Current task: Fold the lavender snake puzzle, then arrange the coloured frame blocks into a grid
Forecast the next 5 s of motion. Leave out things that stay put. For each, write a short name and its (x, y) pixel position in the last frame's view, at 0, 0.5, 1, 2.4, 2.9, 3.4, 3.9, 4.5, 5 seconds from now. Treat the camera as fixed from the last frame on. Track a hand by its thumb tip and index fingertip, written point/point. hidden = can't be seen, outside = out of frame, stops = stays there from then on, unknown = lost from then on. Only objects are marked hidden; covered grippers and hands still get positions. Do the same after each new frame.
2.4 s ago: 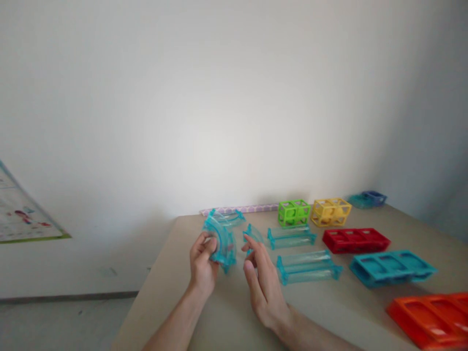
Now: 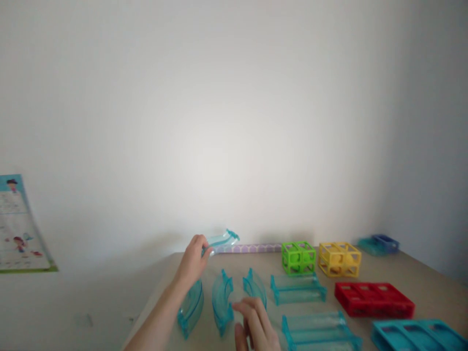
translucent teal wavy slope track piece: (219, 241) (227, 268) (236, 302) (167, 296) stops
lavender snake puzzle: (252, 248) (252, 248) (252, 248) (253, 249) (252, 238) (223, 227) (206, 286) (196, 278) (196, 346)

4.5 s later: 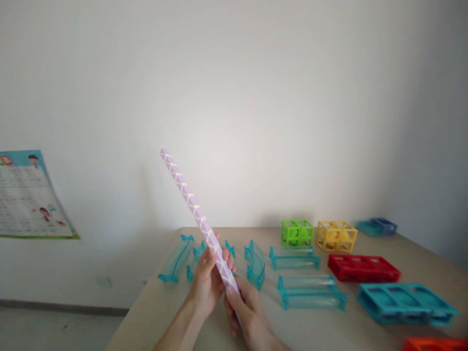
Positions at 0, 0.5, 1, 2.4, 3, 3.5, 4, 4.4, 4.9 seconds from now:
lavender snake puzzle: (205, 229) (205, 274) (218, 292) (247, 311) (245, 311) (247, 321) (249, 318) (248, 316) (256, 309)
left hand: (212, 249)/(216, 232) (201, 242)/(211, 229) (210, 244)/(218, 239) (229, 252)/(236, 252) (219, 260)/(233, 264) (233, 262)/(239, 280) (232, 267)/(238, 250) (227, 255)/(225, 253) (230, 265)/(225, 250)
right hand: (231, 283)/(225, 298) (216, 321)/(210, 344) (212, 338)/(203, 326) (240, 273)/(227, 294) (237, 280)/(231, 311) unknown

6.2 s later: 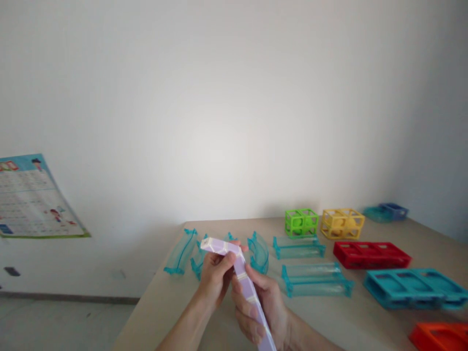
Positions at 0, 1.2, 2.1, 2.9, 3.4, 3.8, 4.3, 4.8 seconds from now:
lavender snake puzzle: (254, 302) (255, 303) (261, 306) (257, 313) (262, 307) (266, 308) (262, 310) (258, 313)
left hand: (235, 251)/(238, 245) (235, 249)/(237, 246) (228, 255)/(235, 246) (219, 254)/(231, 251) (226, 259)/(239, 258) (236, 263)/(239, 256) (237, 266)/(238, 255) (234, 258)/(243, 261)
right hand: (246, 264)/(239, 288) (243, 261)/(237, 287) (245, 258)/(240, 294) (239, 272)/(233, 299) (245, 268)/(242, 292) (248, 263)/(242, 284) (244, 263)/(236, 285) (239, 269)/(235, 292)

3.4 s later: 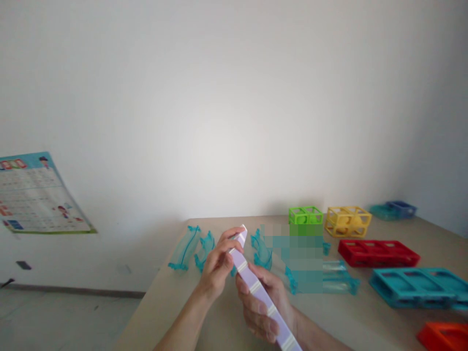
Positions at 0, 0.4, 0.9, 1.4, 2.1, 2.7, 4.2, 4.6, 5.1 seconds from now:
lavender snake puzzle: (266, 303) (270, 304) (266, 306) (262, 309) (259, 309) (260, 310) (260, 309) (247, 308) (245, 309)
left hand: (230, 256)/(242, 255) (239, 260)/(243, 253) (240, 263)/(242, 252) (237, 255)/(246, 258) (233, 250)/(241, 260) (232, 254)/(241, 263) (233, 248)/(238, 260) (230, 245)/(234, 261) (229, 245)/(233, 259)
right hand: (249, 265)/(246, 288) (251, 260)/(246, 280) (248, 260)/(239, 281) (243, 266)/(238, 288) (243, 267)/(237, 298) (243, 268)/(239, 300) (245, 259)/(234, 288) (239, 267)/(241, 312) (239, 268)/(245, 309)

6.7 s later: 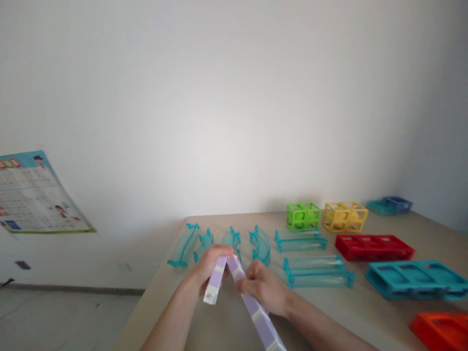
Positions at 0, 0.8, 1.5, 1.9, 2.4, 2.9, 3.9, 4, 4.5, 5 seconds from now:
lavender snake puzzle: (253, 307) (248, 308) (259, 301) (260, 302) (259, 301) (254, 304) (273, 315) (269, 314) (268, 301) (269, 308)
left hand: (234, 251)/(237, 261) (235, 258)/(240, 263) (233, 244)/(235, 266) (235, 245)/(234, 267) (239, 250)/(240, 269) (232, 252)/(233, 272) (227, 242)/(237, 275) (229, 242)/(237, 275) (226, 248)/(236, 264) (237, 259)/(246, 257)
right hand: (240, 288)/(253, 301) (228, 278)/(235, 303) (243, 254)/(240, 288) (242, 255)/(240, 288) (249, 253)/(240, 288) (236, 256)/(241, 290) (237, 278)/(247, 297) (238, 277)/(246, 297) (251, 265)/(250, 288) (254, 261)/(247, 286)

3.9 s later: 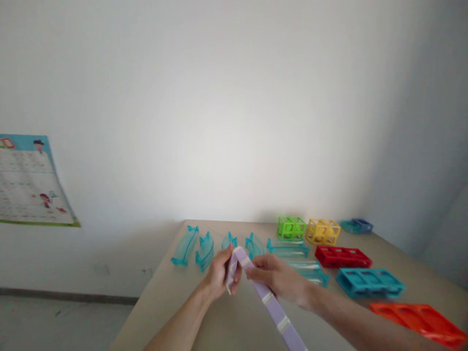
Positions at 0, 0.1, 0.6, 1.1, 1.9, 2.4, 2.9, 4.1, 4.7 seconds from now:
lavender snake puzzle: (270, 301) (266, 301) (264, 293) (265, 298) (249, 292) (231, 287) (233, 300) (236, 297) (237, 298)
left hand: (232, 243)/(239, 271) (233, 243)/(239, 271) (229, 249)/(237, 263) (240, 258)/(245, 258) (236, 248)/(244, 258) (235, 241)/(241, 258) (247, 254)/(248, 281) (242, 269)/(245, 300) (242, 271)/(244, 303)
right hand: (244, 270)/(250, 288) (244, 270)/(248, 287) (252, 263)/(249, 282) (255, 259)/(248, 280) (253, 268)/(246, 279) (264, 253)/(250, 259) (253, 266)/(246, 263) (260, 271)/(251, 262) (262, 267)/(252, 258)

